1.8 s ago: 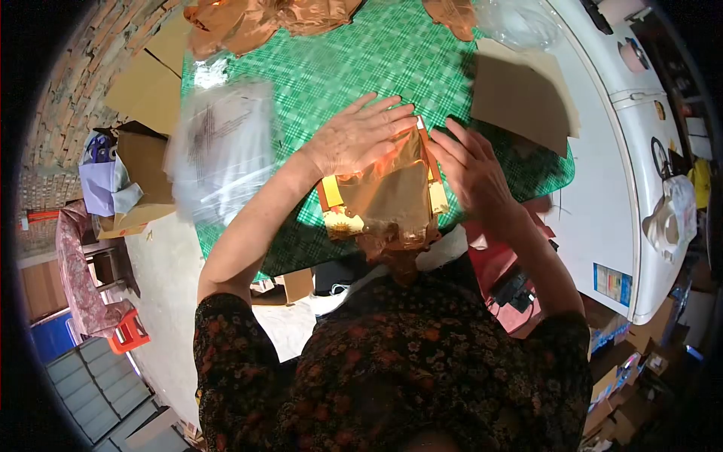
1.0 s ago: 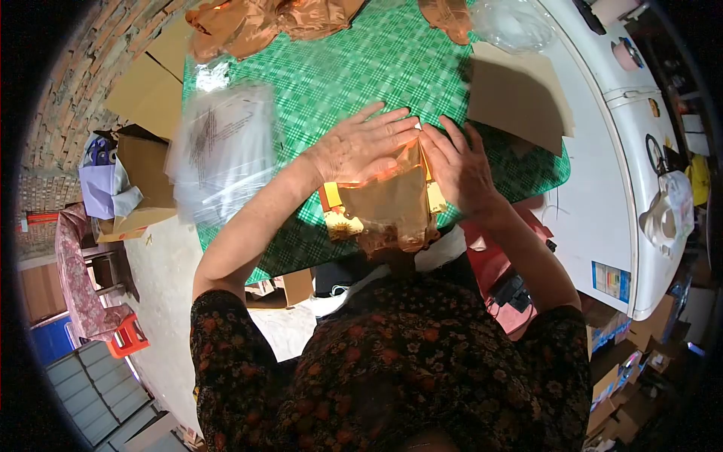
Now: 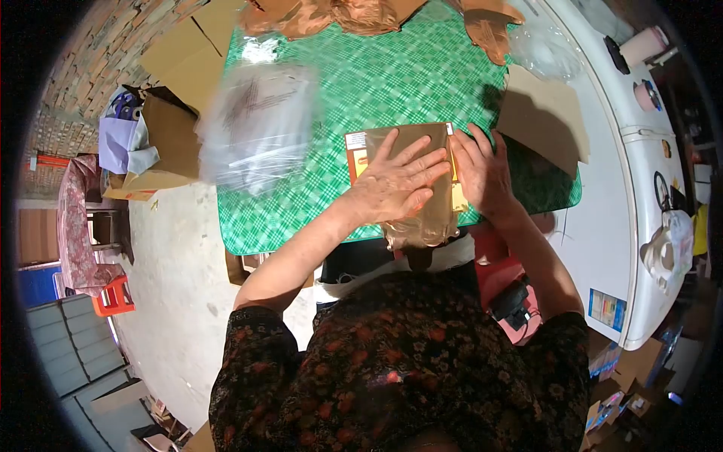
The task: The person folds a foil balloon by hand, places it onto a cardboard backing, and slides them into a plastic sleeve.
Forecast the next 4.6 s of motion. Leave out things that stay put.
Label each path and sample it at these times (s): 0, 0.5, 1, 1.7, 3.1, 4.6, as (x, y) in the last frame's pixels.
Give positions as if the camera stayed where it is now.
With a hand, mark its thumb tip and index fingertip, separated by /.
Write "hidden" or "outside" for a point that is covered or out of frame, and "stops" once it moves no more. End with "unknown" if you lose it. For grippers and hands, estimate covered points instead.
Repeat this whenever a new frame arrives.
cardboard backing card: (359, 165) (359, 165) (359, 165) (359, 165) (359, 165) (555, 239)
left hand: (431, 194)/(446, 165) (429, 194)/(442, 165) (407, 142)/(406, 109) (410, 158)/(410, 120) (424, 170)/(425, 130) (429, 174)/(429, 131)
right hand: (460, 161)/(454, 135) (438, 150)/(432, 126) (439, 156)/(429, 126) (433, 224)/(426, 181) (426, 250)/(427, 193) (624, 274)/(625, 264)

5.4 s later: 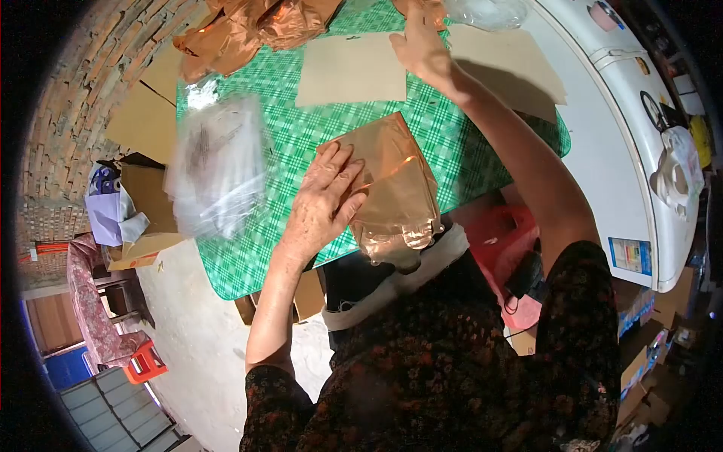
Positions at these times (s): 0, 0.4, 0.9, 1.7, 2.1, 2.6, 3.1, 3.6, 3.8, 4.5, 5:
left hand: (360, 197)/(359, 162) (376, 196)/(380, 156) (397, 146)/(414, 141) (412, 145)/(409, 141) (414, 143)/(413, 141) (410, 142)/(414, 141) (409, 141)/(414, 142) (411, 142)/(416, 139) (413, 135)/(417, 128) (394, 188)/(365, 143) (391, 192)/(357, 144)
right hand: (387, 37)/(382, 19) (453, 181)/(436, 165) (448, 195)/(430, 176) (445, 198)/(433, 176) (445, 199)/(434, 179) (446, 191)/(430, 166) (441, 187)/(426, 160) (439, 188)/(428, 157) (439, 189)/(427, 157) (431, 183)/(416, 156) (432, 183)/(415, 158)

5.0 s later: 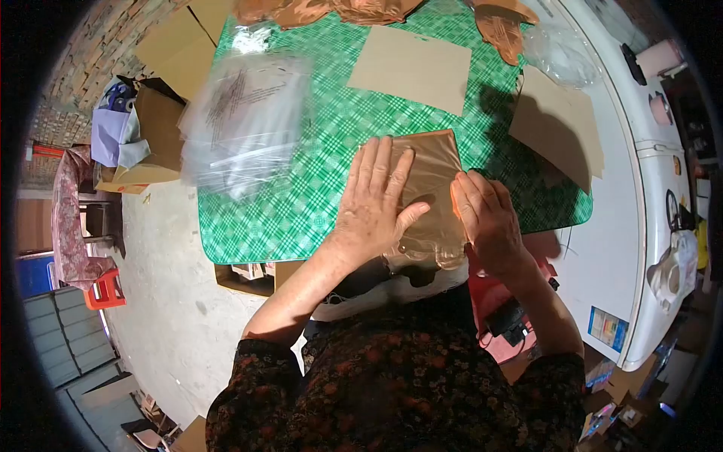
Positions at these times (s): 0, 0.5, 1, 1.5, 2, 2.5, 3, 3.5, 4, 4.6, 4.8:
left hand: (424, 207)/(407, 149) (414, 187)/(396, 140) (429, 169)/(425, 126) (432, 176)/(435, 137) (439, 182)/(445, 140) (442, 185)/(444, 141) (421, 181)/(418, 133) (391, 187)/(383, 140) (407, 189)/(407, 144) stops
right hand: (464, 211)/(459, 183) (465, 212)/(460, 184) (464, 213)/(462, 184) (463, 212)/(458, 185) (463, 210)/(461, 186) (458, 172)/(453, 135) (450, 168)/(445, 138) (453, 171)/(446, 140) (453, 170)/(447, 141) (433, 79)/(444, 31) (433, 83)/(440, 35)

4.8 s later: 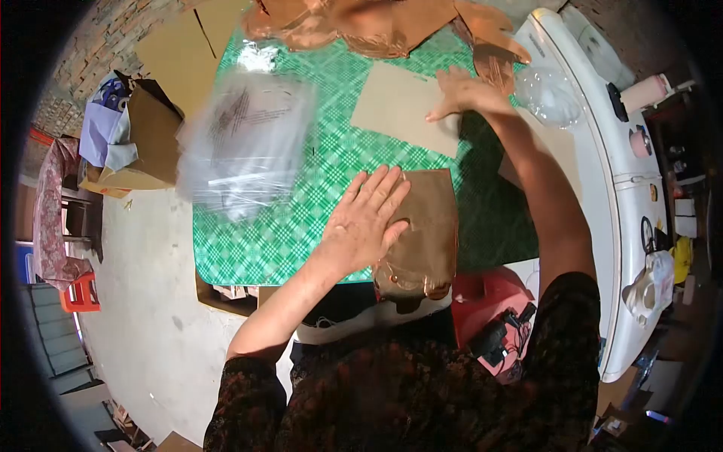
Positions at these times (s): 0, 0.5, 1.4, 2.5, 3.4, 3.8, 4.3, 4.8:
rose-gold foil balloon: (418, 235) (418, 240) (421, 274) (409, 290) (405, 290) (411, 284) (408, 232) (411, 229)
cardboard backing card: (408, 107) (426, 92) (410, 195) (410, 205) (406, 199) stops
left hand: (404, 226)/(405, 182) (403, 225)/(407, 180) (416, 246)/(421, 200) (403, 233)/(413, 213) (366, 278)/(383, 255) (372, 271)/(380, 256) (383, 237)/(372, 236) (386, 220)/(377, 213)
right hand: (430, 120)/(440, 73) (460, 58)/(458, 54) (428, 149)/(425, 142) (436, 272)/(426, 258) (433, 279)/(425, 262) (450, 269)/(447, 260) (439, 247)/(445, 243) (442, 244)/(444, 224)

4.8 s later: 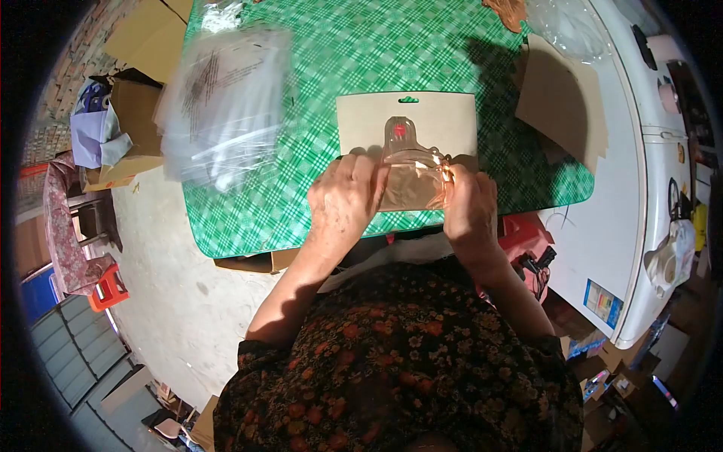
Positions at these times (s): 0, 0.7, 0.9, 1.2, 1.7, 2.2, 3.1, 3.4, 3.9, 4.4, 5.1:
rose-gold foil balloon: (410, 179) (403, 171) (408, 174) (410, 175) (397, 172) (395, 174) (388, 183) (390, 182) (391, 182) (392, 178) (416, 178)
left hand: (382, 169)/(371, 162) (419, 245)/(425, 202) (421, 238)/(406, 175) (424, 240)/(414, 174) (425, 238)/(416, 177) (424, 236)/(416, 179) (423, 234)/(411, 179) (423, 234)/(412, 179) (423, 233)/(412, 180) (425, 235)/(410, 176) (440, 199)/(423, 134)
right hand: (449, 191)/(450, 168) (448, 189)/(449, 163) (449, 186)/(451, 162) (448, 191)/(452, 162) (420, 169)/(417, 145) (420, 163)/(425, 151) (405, 163)/(398, 131) (406, 161)/(405, 131) (415, 167)/(412, 149) (414, 157)/(418, 145) (410, 152)/(419, 140)

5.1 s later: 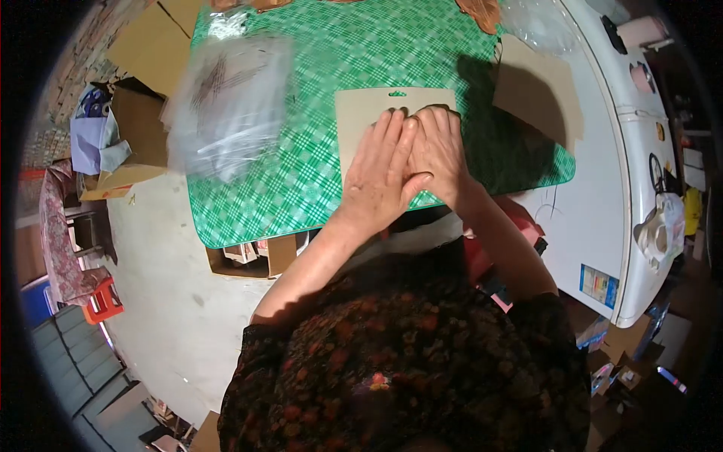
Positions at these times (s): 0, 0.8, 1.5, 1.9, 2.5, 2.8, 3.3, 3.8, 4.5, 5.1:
rose-gold foil balloon: (407, 159) (426, 157) (428, 165) (429, 164) (410, 149) (411, 147) (405, 151) (403, 151) (374, 165) (297, 166)
cardboard backing card: (390, 124) (390, 124) (399, 131) (396, 119) (420, 43) (443, 44) (443, 44) (443, 44) (446, 42) (386, 129)
left hand: (429, 178)/(410, 119) (416, 167)/(419, 129) (417, 170)/(420, 129) (414, 174)/(417, 127) (418, 171)/(415, 129) (407, 167)/(407, 123) (395, 146)/(393, 94) (400, 154)/(384, 134) (358, 171)/(345, 163) (278, 187)/(281, 179)
right hand: (399, 139)/(407, 128) (409, 222)/(431, 170) (421, 95)/(425, 86) (409, 78)/(416, 76) (451, 54)/(445, 42) (404, 220)/(420, 172) (398, 221)/(423, 168) (401, 222)/(421, 168) (426, 98)/(442, 63) (412, 152)/(414, 134)

